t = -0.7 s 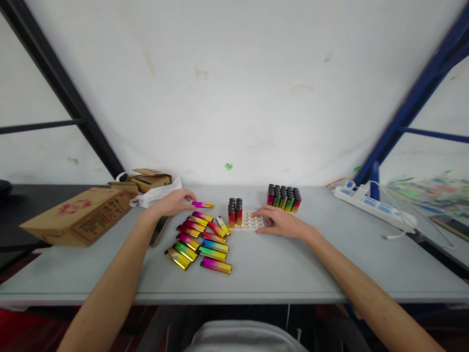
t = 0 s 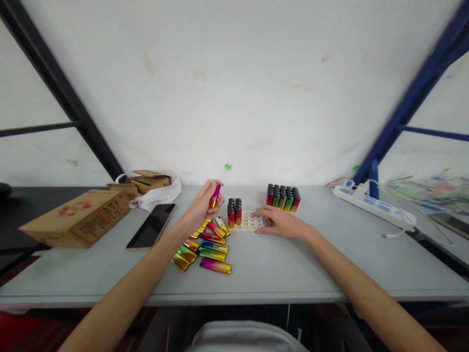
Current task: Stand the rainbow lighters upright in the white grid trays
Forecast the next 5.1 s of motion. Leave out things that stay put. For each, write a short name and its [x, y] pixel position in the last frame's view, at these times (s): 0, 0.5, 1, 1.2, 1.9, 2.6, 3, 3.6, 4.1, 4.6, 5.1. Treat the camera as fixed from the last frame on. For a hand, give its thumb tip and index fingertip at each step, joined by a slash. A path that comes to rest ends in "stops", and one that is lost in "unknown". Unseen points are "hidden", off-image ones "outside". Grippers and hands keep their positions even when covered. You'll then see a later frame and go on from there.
magenta-gold lighter: [215, 197] [220, 205] [221, 204] [224, 209] [237, 218] stops
magenta-gold lighter: [198, 215] [198, 215] [198, 215] [198, 215] [198, 215] [198, 215] [198, 215] [202, 217] [210, 207] [211, 199] [214, 200]
left hand: [219, 183]/[222, 189] [225, 198]/[219, 211] [228, 194]/[225, 200] [232, 198]/[230, 203] [242, 219]/[243, 216] [242, 221]/[242, 219] [240, 218]/[243, 213] [198, 216]/[198, 213] [208, 207]/[207, 204] [216, 186]/[220, 192] [218, 187]/[216, 208]

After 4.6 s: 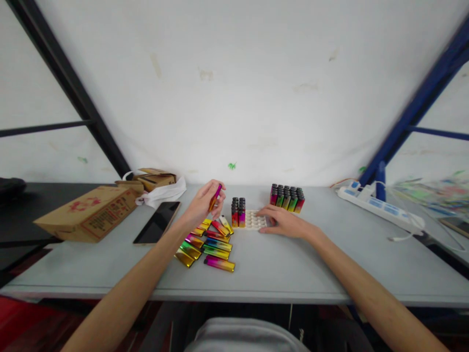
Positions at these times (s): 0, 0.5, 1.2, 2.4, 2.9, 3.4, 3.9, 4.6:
magenta-gold lighter: [216, 197] [219, 197] [221, 197] [249, 205] stops
red-gold lighter: [220, 228] [220, 228] [220, 228] [220, 228] [220, 228] [219, 227] [213, 192] [223, 198]
left hand: [221, 184]/[224, 190] [222, 185]/[220, 206] [224, 185]/[222, 204] [251, 203]/[253, 205] [222, 202]/[223, 200] [216, 226]/[217, 222] [218, 182]/[218, 183] [231, 199]/[223, 207]

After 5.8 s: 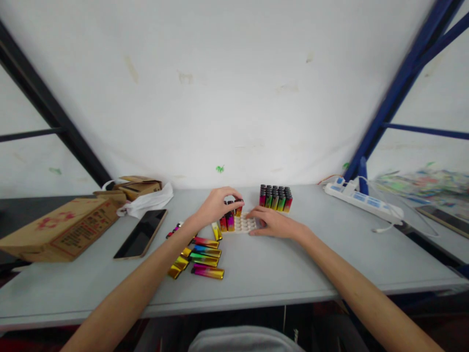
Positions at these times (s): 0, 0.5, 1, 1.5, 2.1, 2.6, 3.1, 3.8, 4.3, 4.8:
white-gold lighter: [217, 232] [217, 232] [217, 232] [213, 224] [205, 207] [201, 208] [205, 205] [212, 201] [237, 210] [238, 217]
left hand: [245, 203]/[243, 203] [244, 209]/[240, 210] [220, 204]/[219, 201] [223, 235]/[216, 218] [211, 204]/[208, 193] [212, 202]/[207, 208] unknown

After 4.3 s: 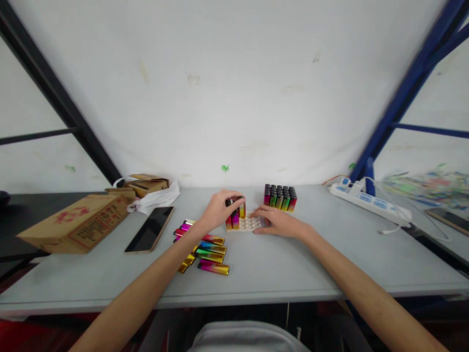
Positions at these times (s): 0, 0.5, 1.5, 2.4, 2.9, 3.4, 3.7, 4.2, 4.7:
magenta-gold lighter: [192, 229] [192, 229] [192, 229] [198, 226] [199, 192] [215, 195] [213, 198] [216, 193] [240, 205]
white-gold lighter: hidden hidden [196, 223] [202, 215] stops
left hand: [247, 200]/[247, 200] [248, 210]/[249, 210] [190, 221]/[190, 219] [192, 226]/[192, 222] [203, 178]/[199, 181] [226, 191]/[220, 203] [222, 196]/[214, 206] [225, 191]/[219, 197] [244, 200]/[240, 199]

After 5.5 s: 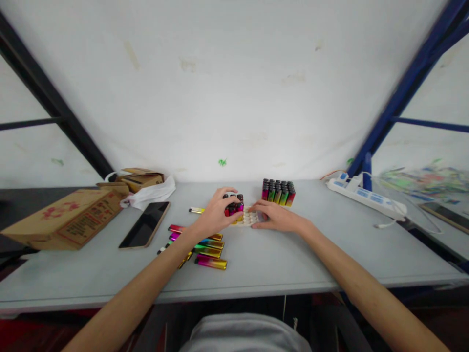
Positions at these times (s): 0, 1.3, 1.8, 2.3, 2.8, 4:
white-gold lighter: [196, 210] [200, 211] [199, 186] [206, 193] [207, 195] [240, 215]
left hand: [242, 213]/[240, 207] [195, 215]/[197, 209] [197, 182]/[195, 183] [216, 185]/[214, 195] [216, 194]/[207, 207] [246, 215]/[246, 213]

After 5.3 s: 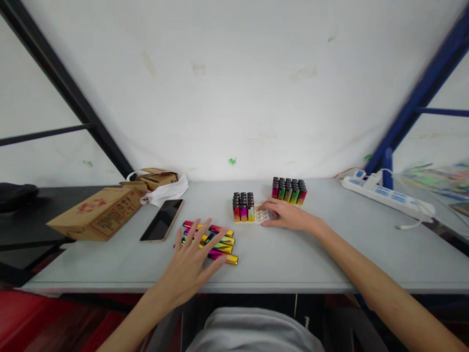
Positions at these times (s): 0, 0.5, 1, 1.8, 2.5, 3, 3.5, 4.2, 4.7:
magenta-gold lighter: [195, 234] [195, 234] [195, 234] [203, 209] [227, 176] [223, 188] [223, 188] [224, 181] [258, 183]
magenta-gold lighter: [223, 256] [224, 229] [221, 225] stops
green-gold lighter: [221, 248] [226, 225] [223, 218] stops
blue-gold lighter: [223, 240] [226, 220] [226, 212] stops
red-gold lighter: [221, 231] [221, 212] [221, 207] [221, 207] [221, 207] [221, 207] [221, 207] [221, 207] hidden
red-gold lighter: [194, 226] [199, 209] [199, 202] stops
left hand: [218, 256]/[223, 231] [225, 226]/[228, 211] [201, 204]/[203, 194] [202, 212]/[200, 210] [231, 167]/[226, 171] [233, 183]/[225, 196] [233, 183]/[226, 196] [231, 178]/[226, 186] [264, 175]/[262, 179]
right hand: [263, 224]/[257, 211] [267, 224]/[262, 211] [268, 224]/[263, 212] [268, 224]/[263, 211] [267, 224]/[262, 211] [267, 224]/[262, 212] [264, 227]/[259, 212] [269, 224]/[265, 203] [268, 226]/[263, 204]

